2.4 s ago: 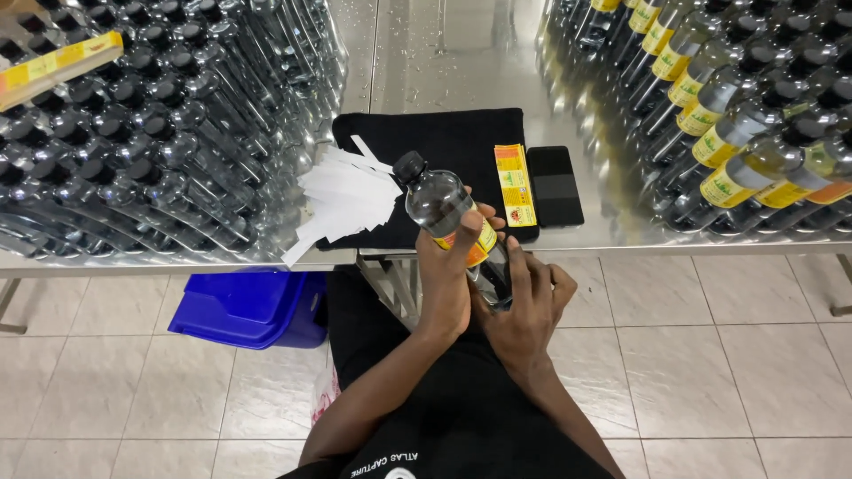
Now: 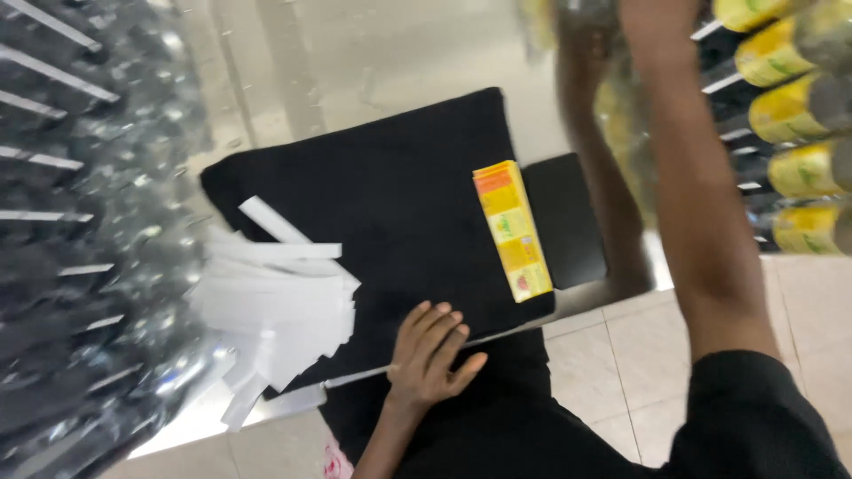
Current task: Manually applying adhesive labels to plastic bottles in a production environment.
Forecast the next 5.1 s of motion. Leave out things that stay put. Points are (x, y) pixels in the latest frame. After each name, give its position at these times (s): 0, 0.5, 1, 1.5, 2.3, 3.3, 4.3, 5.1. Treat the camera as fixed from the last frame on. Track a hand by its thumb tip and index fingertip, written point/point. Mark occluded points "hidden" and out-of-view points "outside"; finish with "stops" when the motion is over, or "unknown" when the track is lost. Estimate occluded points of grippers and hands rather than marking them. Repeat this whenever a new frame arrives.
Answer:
clear bottle with black cap: hidden hidden hidden (212, 36) (430, 247) (418, 253) stops
left hand: (486, 357)/(465, 331) (473, 362)/(452, 344) (435, 376)/(435, 342) (420, 396)/(421, 361) (345, 376)/(330, 327) (419, 304)/(402, 264) (425, 321)/(383, 269) outside

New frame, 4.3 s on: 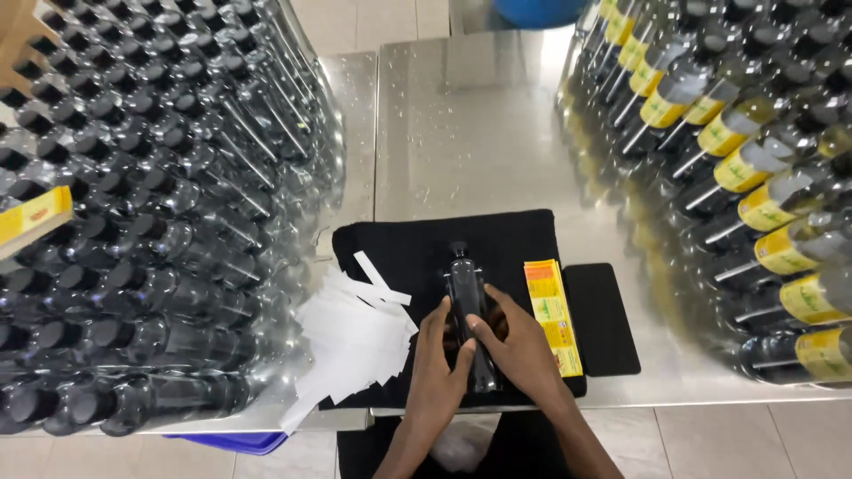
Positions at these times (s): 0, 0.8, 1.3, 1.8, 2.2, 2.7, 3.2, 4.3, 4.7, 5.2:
left hand: (471, 337)/(446, 297) outside/(561, 462) outside (373, 429)/(358, 404) (385, 409)/(348, 390) (379, 398)/(350, 384) (362, 456)/(344, 443) (372, 409)/(367, 406) (398, 440)/(375, 418) outside
right hand: (470, 317)/(487, 285) (664, 418)/(658, 428) outside (529, 428)/(554, 391) (514, 394)/(553, 366) (524, 373)/(553, 352) (555, 395)/(574, 382) (552, 394)/(558, 386) (569, 422)/(571, 401) (521, 412)/(539, 365)

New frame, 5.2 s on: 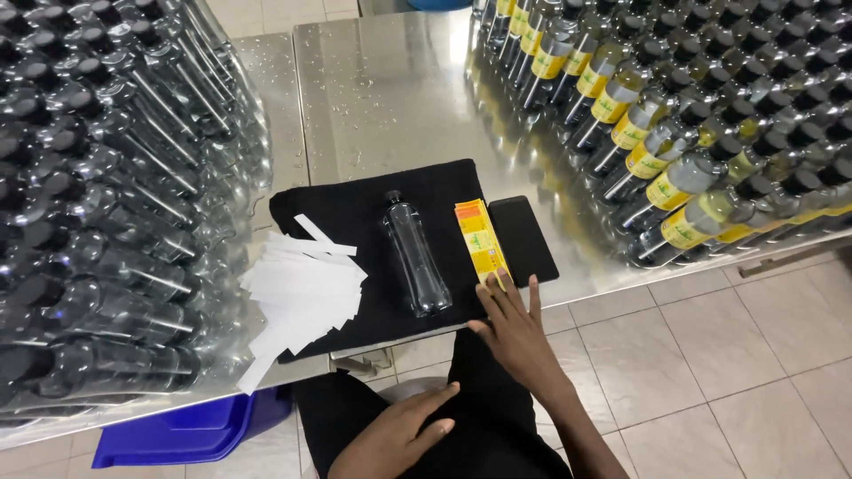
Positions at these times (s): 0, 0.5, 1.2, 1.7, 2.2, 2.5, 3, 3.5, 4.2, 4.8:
yellow adhesive label: (482, 243) (489, 281) (465, 301) (482, 274) (476, 282) (483, 285) (466, 284) (489, 345) (478, 288) (452, 277)
white label backing paper: hidden hidden (468, 284) (481, 251) (475, 272) (482, 278) (469, 278) (500, 347) (488, 284) (456, 267)
left hand: (453, 422)/(460, 385) (455, 380)/(469, 361) (460, 271)/(458, 258) (460, 250)/(460, 245) (469, 270)/(461, 266) (471, 281)/(467, 266) (410, 280)/(406, 272) (481, 302)/(468, 273) (476, 289)/(471, 272) (429, 275)/(420, 265)
right hand: (470, 328)/(479, 285) (531, 326)/(526, 311) (488, 272)/(493, 243) (476, 258)/(482, 236) (473, 290)/(477, 266) (476, 295)/(484, 263) (518, 294)/(518, 275) (493, 306)/(493, 263) (483, 298)/(488, 274) (517, 286)/(519, 276)

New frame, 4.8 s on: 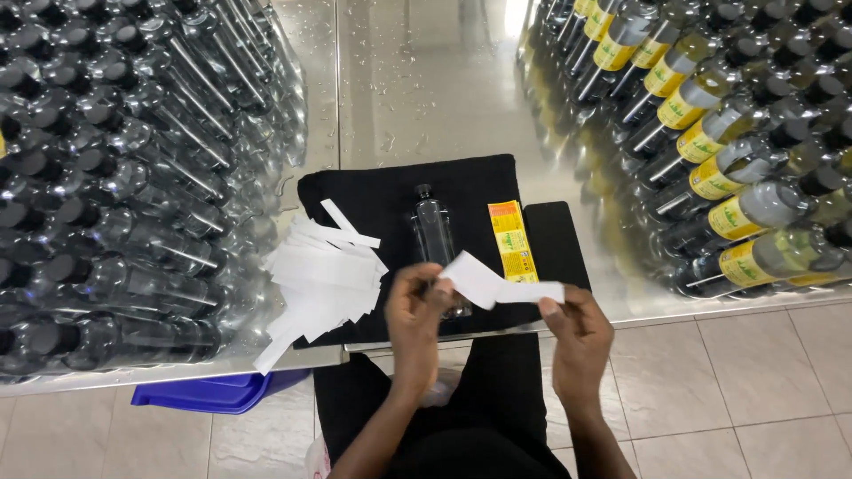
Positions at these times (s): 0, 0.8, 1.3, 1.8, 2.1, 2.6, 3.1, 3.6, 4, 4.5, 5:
yellow adhesive label: (477, 279) (507, 309) (513, 320) (480, 313) (500, 287) (542, 255) (436, 273) (452, 296) (438, 289) (454, 288) (444, 256)
white label backing paper: (479, 281) (507, 312) (515, 314) (482, 316) (379, 271) (306, 255) (322, 271) stops
left hand: (449, 285)/(442, 271) (476, 314)/(468, 285) (524, 376)/(514, 314) (464, 301)/(484, 297) (320, 250)/(334, 241) (292, 229)/(288, 219) (395, 268)/(398, 256) (406, 280)/(413, 260) (376, 292)/(394, 264) (413, 285)/(415, 281) (412, 261)/(410, 263)
right hand: (544, 305)/(548, 294) (548, 300)/(543, 298) (529, 335)/(524, 326) (498, 325)/(496, 313) (558, 305)/(559, 299) (571, 268)/(570, 257) (488, 321)/(468, 316) (507, 332)/(483, 333) (510, 316)/(486, 319) (503, 309)/(491, 273) (466, 253)/(475, 251)

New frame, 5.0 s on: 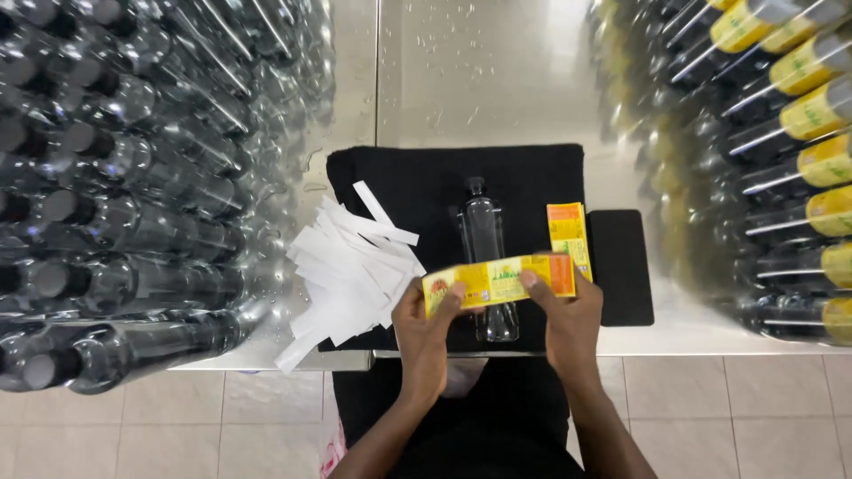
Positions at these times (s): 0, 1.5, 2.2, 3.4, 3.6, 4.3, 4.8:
clear bottle with black cap: (487, 257) (487, 262) (487, 261) (539, 280) (546, 278) (556, 308) (514, 315)
yellow adhesive label: (498, 281) (494, 242) (492, 242) (535, 296) (548, 314) (570, 348) (543, 375)
left hand: (463, 289)/(458, 286) (465, 240)/(455, 236) (462, 240)/(455, 241) (529, 309)/(507, 294) (529, 335)/(475, 292) (529, 376)/(528, 333) (462, 356)/(518, 302)
right hand: (523, 278)/(532, 272) (514, 239)/(521, 236) (511, 236)/(520, 234) (515, 356)/(519, 289) (516, 346)/(537, 300) (512, 346)/(552, 315) (502, 343)/(562, 326)

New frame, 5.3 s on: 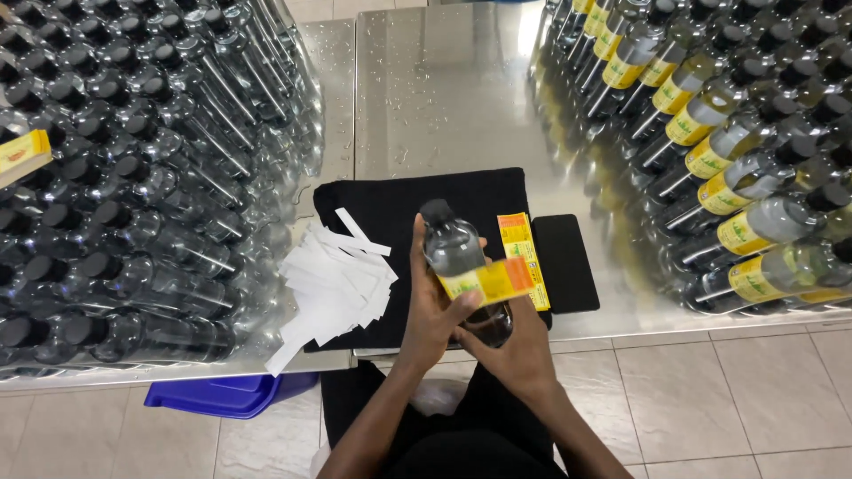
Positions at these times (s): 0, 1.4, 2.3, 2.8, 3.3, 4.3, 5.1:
clear bottle with black cap: (462, 271) (472, 293) (479, 283) (476, 286) (514, 303) (642, 98) hidden
yellow adhesive label: (479, 283) (490, 315) (484, 290) (491, 298) (515, 320) (636, 103) hidden
left hand: (469, 297)/(422, 220) (498, 292)/(481, 245) (525, 291)/(473, 238) (505, 275)/(482, 251) (543, 335)/(490, 260) (420, 345)/(406, 320) (393, 350)/(386, 325)
right hand: (456, 334)/(488, 287) (470, 349)/(501, 298) (488, 325)/(518, 298) (483, 327)/(522, 292) (510, 344)/(535, 307) (607, 128)/(626, 164) (461, 192)/(441, 183)

